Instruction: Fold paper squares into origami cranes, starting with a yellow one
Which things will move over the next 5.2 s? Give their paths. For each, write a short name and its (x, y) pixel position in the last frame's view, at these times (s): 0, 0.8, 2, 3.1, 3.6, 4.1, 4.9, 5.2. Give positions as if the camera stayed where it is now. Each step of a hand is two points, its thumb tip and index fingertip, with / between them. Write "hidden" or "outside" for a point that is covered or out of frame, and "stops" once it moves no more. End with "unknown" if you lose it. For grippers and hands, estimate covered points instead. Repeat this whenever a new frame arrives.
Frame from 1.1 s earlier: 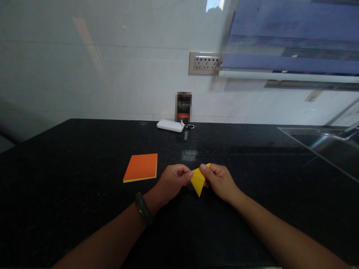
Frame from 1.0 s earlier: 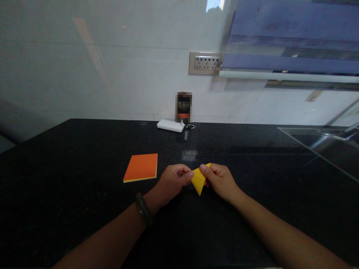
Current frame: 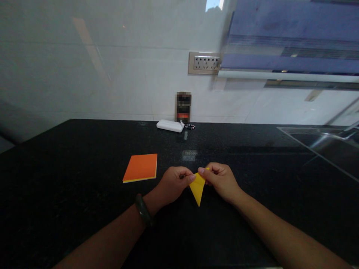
yellow origami paper: (198, 186) (196, 171) (204, 178) (198, 173) (200, 172) (197, 175) (196, 173) (195, 168)
left hand: (196, 176)/(196, 184) (191, 167)/(193, 171) (197, 173)/(202, 178) (196, 174)/(196, 178) (198, 177)/(198, 182) (200, 177)/(194, 178) (197, 177)/(194, 181) (197, 174)/(194, 177)
right hand: (199, 170)/(205, 179) (204, 164)/(201, 170) (197, 179)/(202, 179) (197, 171)/(200, 171) (197, 172)/(200, 174) (197, 174)/(199, 180) (197, 171)/(200, 175) (194, 174)/(199, 179)

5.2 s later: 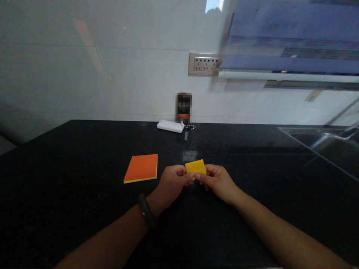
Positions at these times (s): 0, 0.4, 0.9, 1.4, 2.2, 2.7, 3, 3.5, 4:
yellow origami paper: (196, 168) (193, 166) (202, 174) (194, 175) (195, 172) (195, 172) (194, 171) (196, 174) (198, 176)
left hand: (197, 175)/(194, 177) (194, 171)/(192, 177) (199, 178)/(197, 185) (194, 169)/(195, 170) (195, 172)/(192, 174) (195, 171)/(191, 174) (195, 172)/(190, 173) (194, 168)/(197, 170) (195, 171)/(197, 174)
right hand: (195, 174)/(199, 180) (199, 169)/(202, 171) (208, 160)/(204, 169) (197, 176)/(198, 181) (200, 170)/(203, 166) (199, 170)/(204, 167) (199, 171)/(203, 168) (201, 170)/(202, 170) (202, 170)/(201, 171)

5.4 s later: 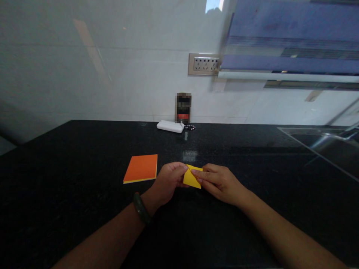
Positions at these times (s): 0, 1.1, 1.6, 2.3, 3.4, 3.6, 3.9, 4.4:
yellow origami paper: (192, 176) (190, 177) (190, 179) (193, 174) (197, 181) (191, 171) (189, 169) (193, 169)
left hand: (188, 167)/(191, 171) (189, 165)/(193, 170) (191, 167)/(191, 172) (190, 164)/(192, 172) (197, 177)/(196, 181) (190, 169)/(192, 171) (189, 167)/(190, 169) (193, 170)/(193, 169)
right hand: (202, 181)/(190, 173) (199, 182)/(188, 172) (198, 179)/(190, 177) (193, 175)/(197, 180) (199, 169)/(203, 183) (201, 171)/(199, 165) (200, 181)/(194, 169) (201, 173)/(197, 173)

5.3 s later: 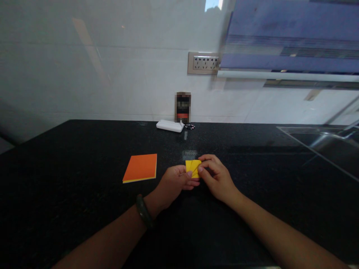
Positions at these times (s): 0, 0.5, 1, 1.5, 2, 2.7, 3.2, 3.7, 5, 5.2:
yellow origami paper: (193, 168) (193, 168) (193, 170) (192, 169) (195, 170) (195, 174) (195, 176) (193, 176) stops
left hand: (196, 172)/(198, 173) (193, 172)/(197, 173) (196, 173)/(199, 173) (200, 175)/(198, 176) (198, 176)/(199, 176) (195, 177)/(195, 180) (192, 172)/(191, 175) (191, 166)/(193, 173) (191, 168)/(196, 167) (191, 168)/(197, 170)
right hand: (201, 169)/(198, 172) (198, 176)/(196, 175) (198, 172)/(196, 174) (198, 172)/(196, 174) (194, 177)/(196, 165) (196, 174)/(196, 175) (193, 179)/(199, 186) (193, 178)/(198, 182) (197, 172)/(199, 171) (198, 174)/(191, 168)

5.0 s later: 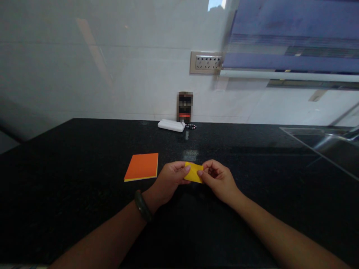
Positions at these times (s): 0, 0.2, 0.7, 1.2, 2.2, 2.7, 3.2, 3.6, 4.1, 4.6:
left hand: (192, 167)/(197, 167) (191, 167)/(198, 170) (188, 166)/(194, 170) (193, 167)/(197, 174) (196, 170)/(195, 173) (196, 170)/(193, 174) (195, 167)/(196, 168) (190, 167)/(190, 169) (192, 166)/(197, 165) (197, 170)/(198, 172)
right hand: (198, 172)/(200, 171) (199, 173)/(192, 167) (201, 180)/(190, 173) (200, 175)/(194, 171) (195, 175)/(199, 180) (194, 174)/(196, 181) (199, 171)/(199, 178) (194, 186)/(193, 169) (201, 171)/(196, 171) (201, 170)/(198, 173)

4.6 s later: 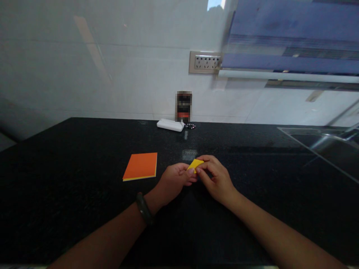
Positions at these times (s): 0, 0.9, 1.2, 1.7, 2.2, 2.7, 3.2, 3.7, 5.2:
yellow origami paper: (195, 165) (198, 169) (199, 170) (199, 172) (190, 169) (186, 168) (179, 162) (185, 161) (185, 164)
left hand: (196, 169)/(197, 172) (195, 173)/(197, 178) (196, 174)/(197, 180) (195, 173)/(191, 189) (191, 164)/(192, 167) (187, 162)/(189, 167) (181, 155)/(182, 161) (188, 163)/(188, 160) (185, 158)/(183, 156)
right hand: (200, 169)/(197, 172) (192, 175)/(197, 174) (194, 172)/(201, 176) (197, 167)/(197, 176) (193, 174)/(198, 186) (198, 163)/(197, 169) (183, 161)/(184, 165) (189, 161)/(189, 165) (188, 166)/(183, 166)

